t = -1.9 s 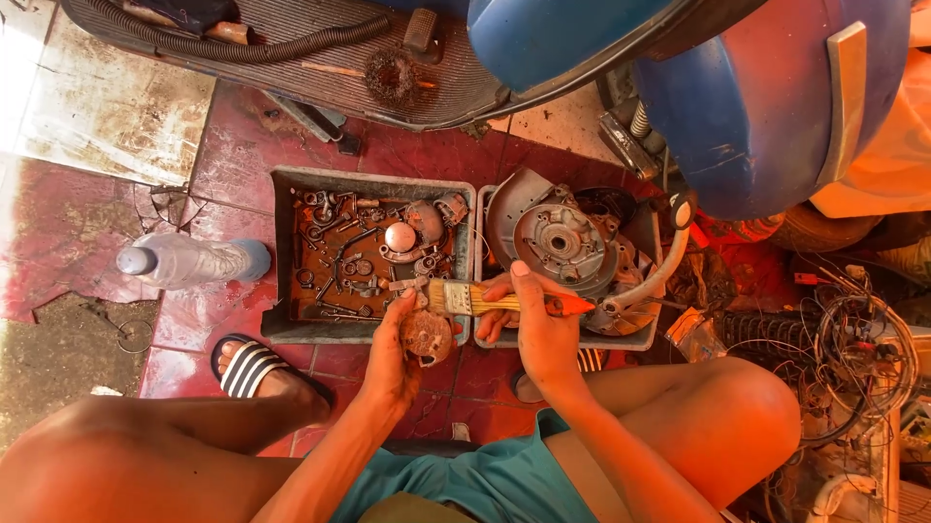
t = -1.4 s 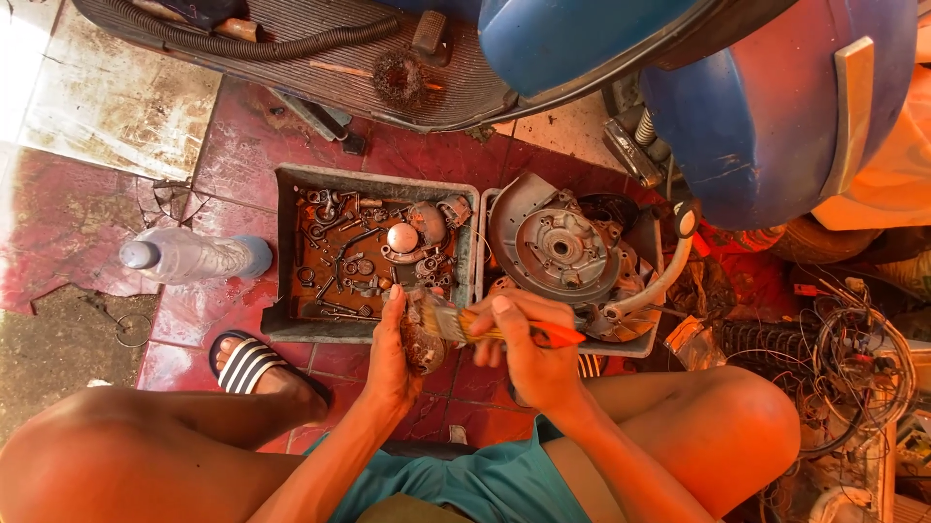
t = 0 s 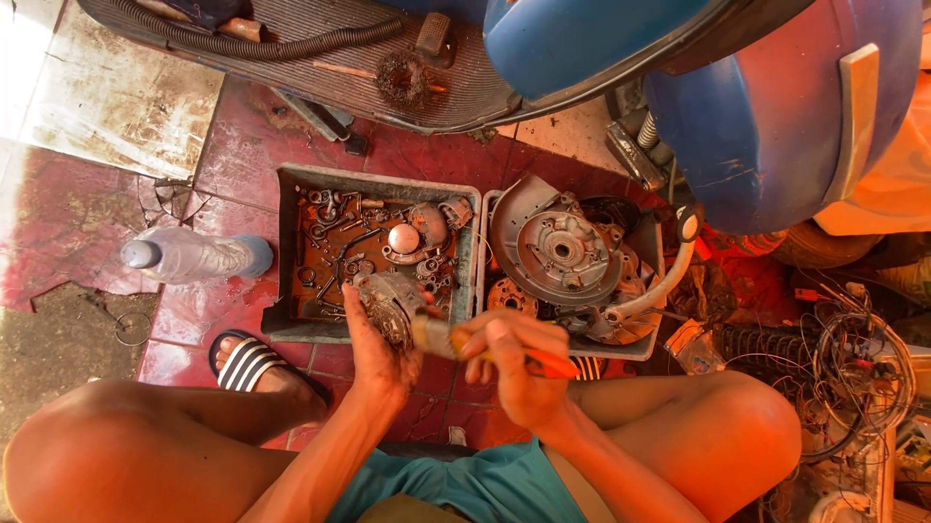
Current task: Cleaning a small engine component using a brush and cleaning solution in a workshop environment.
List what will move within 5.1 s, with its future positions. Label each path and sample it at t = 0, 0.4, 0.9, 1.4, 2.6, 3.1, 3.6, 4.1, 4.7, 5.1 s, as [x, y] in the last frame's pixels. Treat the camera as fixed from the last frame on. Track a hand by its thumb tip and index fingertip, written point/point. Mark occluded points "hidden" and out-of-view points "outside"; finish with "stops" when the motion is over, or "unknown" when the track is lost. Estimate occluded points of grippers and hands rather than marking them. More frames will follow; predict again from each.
wooden paintbrush with orange tip: [487, 349] [512, 326] [527, 316] [510, 329] [495, 325] [506, 313] [533, 315] [503, 313] stops
small metal carburetor-like engine part: [390, 309] [427, 338] [429, 338] [435, 344] [428, 323] [433, 309] [439, 307] [421, 301] stops
left hand: [343, 284]/[401, 278] [391, 286]/[452, 289] [393, 287]/[454, 301] [410, 292]/[450, 306] [389, 294]/[424, 283] [400, 279]/[433, 274] [416, 273]/[432, 269] [383, 277]/[402, 252] [387, 277]/[410, 265] [386, 285]/[394, 265]
right hand: [498, 327]/[470, 357] [531, 288]/[495, 327] [552, 282]/[503, 315] [517, 293]/[481, 328] [487, 308]/[464, 296] [514, 292]/[485, 287] [534, 294]/[505, 287] [509, 293]/[481, 288] stops

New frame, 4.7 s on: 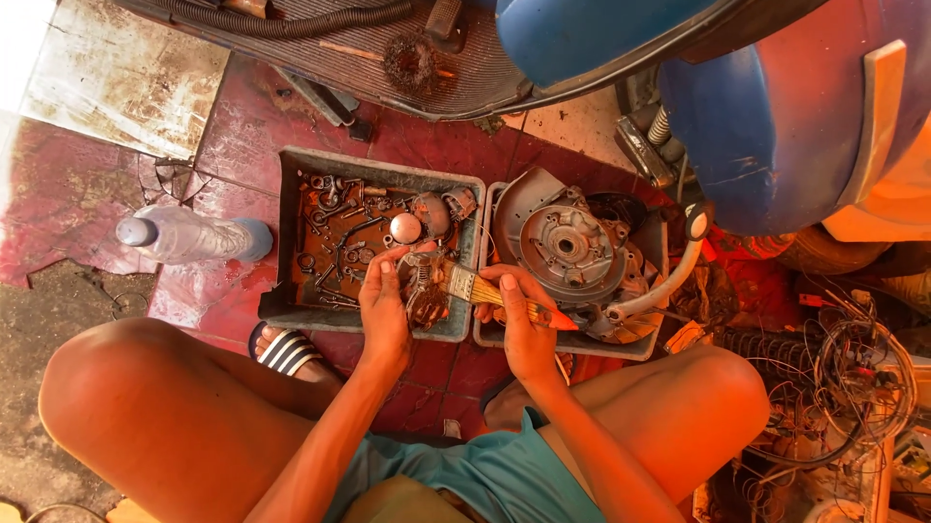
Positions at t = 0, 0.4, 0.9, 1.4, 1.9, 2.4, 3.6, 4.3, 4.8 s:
wooden paintbrush with orange tip: [503, 298] [504, 301] [510, 301] [504, 307] [512, 302] [525, 298] [533, 300] [489, 350] [481, 367]
small metal carburetor-like engine part: [423, 288] [424, 290] [428, 286] [425, 284] [423, 285] [426, 285] [434, 298] [411, 288] [398, 285]
left hand: [393, 260]/[416, 249] [391, 268]/[400, 248] [394, 262]/[387, 236] [383, 257]/[394, 234] [383, 259]/[381, 231] [408, 262]/[388, 225] [442, 276]/[395, 216] [396, 291]/[420, 232] [372, 300]/[419, 236]
right hand: [511, 276]/[483, 269] [513, 282]/[484, 274] [522, 284]/[492, 275] [520, 290]/[489, 280] [529, 284]/[497, 274] [554, 279]/[514, 272] [563, 269]/[521, 275] [494, 337]/[468, 329] [479, 373]/[454, 349]

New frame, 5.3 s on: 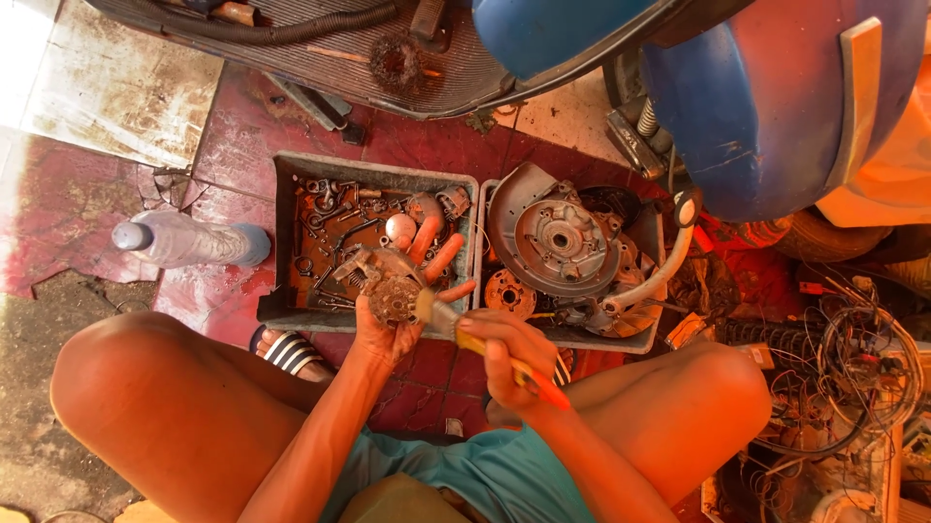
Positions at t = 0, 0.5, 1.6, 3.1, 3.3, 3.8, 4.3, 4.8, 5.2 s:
wooden paintbrush with orange tip: [484, 346] [490, 339] [534, 290] [539, 295] [538, 296] [544, 288] [538, 291] [545, 290] [536, 294]
small metal carburetor-like engine part: [386, 283] [413, 268] [438, 296] [444, 298] [445, 298] [446, 296] [451, 303] [453, 297] [447, 292]
left hand: [387, 260]/[405, 242] [408, 246]/[415, 230] [439, 286]/[463, 273] [435, 294]/[460, 278] [434, 293]/[460, 279] [434, 287]/[458, 276] [440, 294]/[460, 283] [441, 285]/[463, 277] [438, 282]/[457, 269]
right hand: [494, 343]/[464, 323] [505, 338]/[471, 318] [558, 264]/[523, 270] [558, 267]/[523, 274] [557, 268]/[523, 275] [567, 264]/[530, 269] [552, 264]/[518, 267] [556, 265]/[528, 270] [544, 268]/[514, 271]

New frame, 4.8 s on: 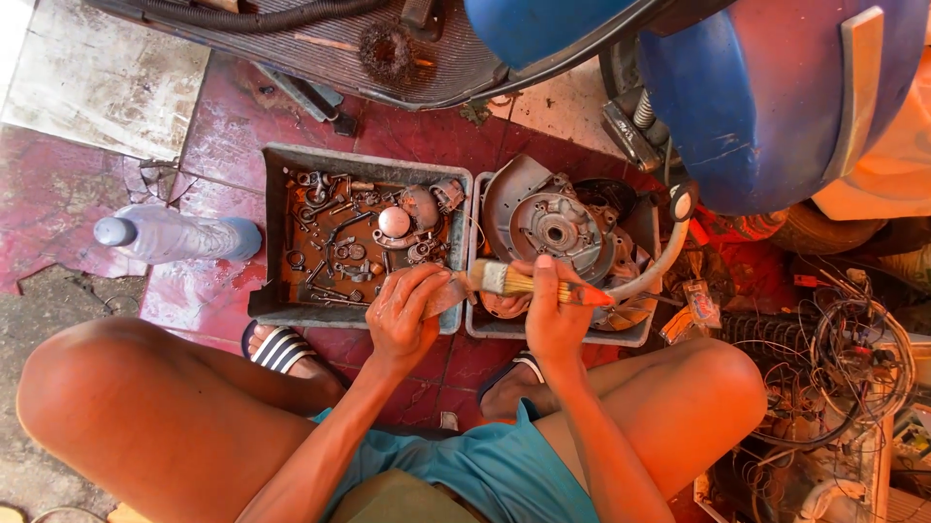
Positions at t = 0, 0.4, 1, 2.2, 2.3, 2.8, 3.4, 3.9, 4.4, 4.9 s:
wooden paintbrush with orange tip: [534, 285] [525, 289] [481, 297] [484, 302] [474, 302] [472, 301] [490, 306] [468, 289] [463, 295] [459, 304]
small metal carburetor-like engine part: [441, 293] [434, 289] [430, 288] [442, 297] [437, 299] [435, 298] [420, 280] [417, 278] [412, 281] [412, 285]
left hand: [429, 282]/[451, 273] [426, 278]/[444, 265] [422, 277]/[427, 265] [437, 269]/[452, 274] [431, 273]/[434, 272] [407, 275]/[415, 268] [384, 265]/[402, 249] [368, 262]/[400, 243] [375, 259]/[391, 252] [371, 249]/[392, 252]
right hand: [545, 259]/[516, 265] [533, 262]/[503, 266] [480, 281]/[460, 277] [480, 277]/[457, 280] [463, 282]/[445, 285] [464, 276]/[444, 297] [500, 282]/[457, 281] [459, 272]/[453, 284] [421, 290]/[425, 293] [404, 297]/[424, 312]

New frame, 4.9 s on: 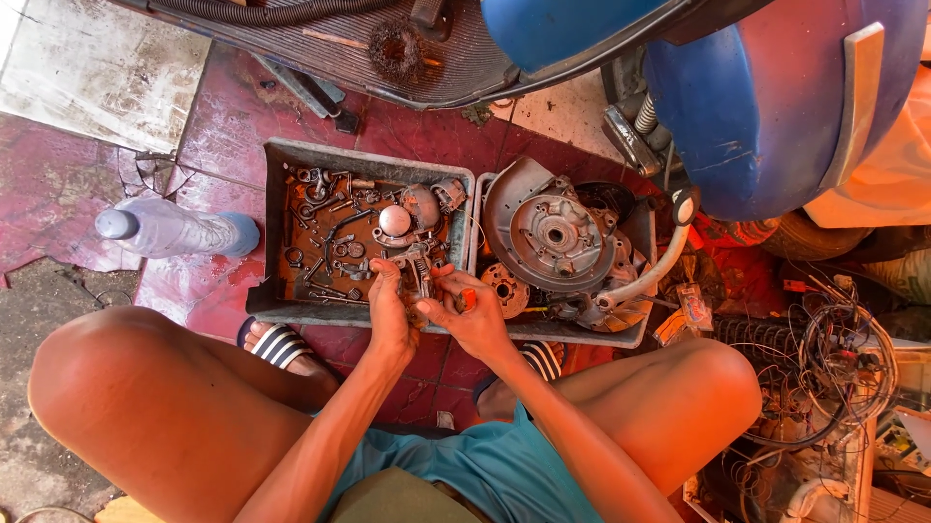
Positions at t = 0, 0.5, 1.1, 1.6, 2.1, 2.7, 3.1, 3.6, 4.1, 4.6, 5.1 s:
wooden paintbrush with orange tip: [464, 302] [454, 314] [449, 311] [442, 313] [452, 311] [443, 308] [440, 308] [441, 311] [464, 294] [488, 269] [470, 282]
small metal carburetor-like engine part: [416, 282] [419, 279] [416, 276] [417, 266] [420, 262] [421, 258] [419, 259] [419, 260] [407, 266] [407, 280] [408, 286]
left hand: [375, 245]/[395, 249] [379, 234]/[412, 246] [376, 245]/[392, 245] [402, 251]/[403, 231] [408, 263]/[411, 241] [398, 254]/[412, 237] [389, 251]/[412, 235] [393, 250]/[417, 239] [360, 252]/[408, 235] [358, 251]/[413, 236] [357, 245]/[416, 240]
right hand: [410, 293]/[430, 309] [428, 297]/[435, 259] [417, 299]/[430, 259] [420, 303]/[423, 278] [416, 293]/[423, 329] [417, 280]/[410, 302] [418, 282]/[409, 306] [422, 280]/[411, 298] [441, 272]/[417, 280] [503, 243]/[472, 251] [474, 256]/[450, 264]

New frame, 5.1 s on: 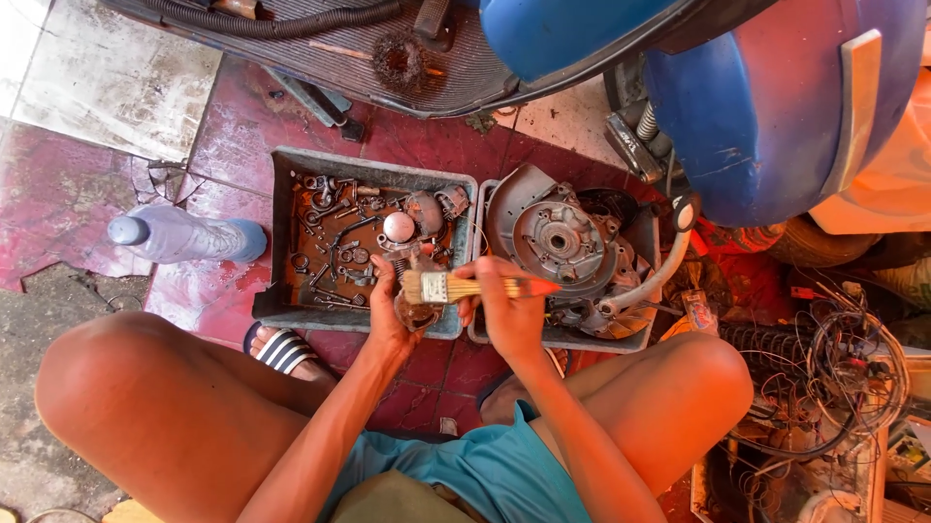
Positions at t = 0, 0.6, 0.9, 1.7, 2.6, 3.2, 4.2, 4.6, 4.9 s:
wooden paintbrush with orange tip: [476, 288] [491, 273] [492, 274] [480, 273] [481, 268] [488, 262] [484, 264] [536, 248] [494, 263]
small metal carburetor-like engine part: [416, 292] [428, 297] [431, 299] [442, 300] [443, 300] [445, 297] [452, 298] [439, 286] [430, 290]
left hand: [367, 252]/[424, 247] [385, 262]/[430, 265] [388, 259]/[438, 264] [422, 256]/[459, 272] [422, 253]/[445, 280] [422, 248]/[454, 282] [438, 260]/[448, 297] [407, 246]/[425, 253] [388, 241]/[431, 251]
right hand: [480, 262]/[456, 269] [499, 250]/[470, 258] [505, 250]/[478, 255] [441, 294]/[445, 253] [438, 299]/[441, 254] [443, 297]/[445, 251] [460, 259]/[455, 257] [558, 247]/[516, 227] [509, 247]/[486, 248]

